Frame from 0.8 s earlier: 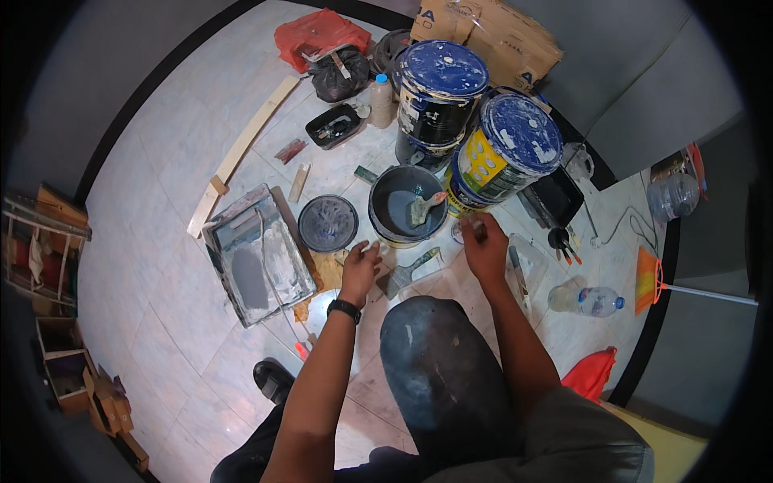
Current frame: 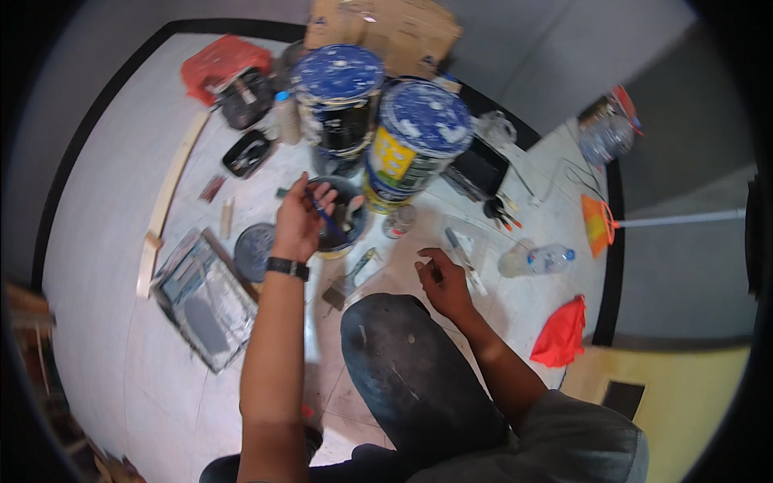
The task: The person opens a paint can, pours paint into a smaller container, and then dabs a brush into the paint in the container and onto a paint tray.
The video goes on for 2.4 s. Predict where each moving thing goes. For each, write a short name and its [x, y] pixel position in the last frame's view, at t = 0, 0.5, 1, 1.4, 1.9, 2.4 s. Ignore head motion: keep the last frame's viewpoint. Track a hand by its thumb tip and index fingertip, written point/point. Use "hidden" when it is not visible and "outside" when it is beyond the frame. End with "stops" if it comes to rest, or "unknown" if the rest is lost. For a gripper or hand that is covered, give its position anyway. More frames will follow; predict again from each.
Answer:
small black bucket: [335, 217] [320, 210] [294, 404] outside [354, 438] [351, 438]
clear plastic water bottle with blue label: [535, 260] [538, 257] [580, 225] [567, 89] [492, 83] [473, 103]
left hand: [303, 174]/[317, 182] [284, 180]/[306, 193] [147, 422]/[182, 451] outside outside outside
right hand: [419, 268]/[423, 256] [559, 258]/[567, 242] [585, 228]/[589, 219] [579, 88]/[581, 81] [501, 77]/[502, 73] [481, 109]/[480, 94]

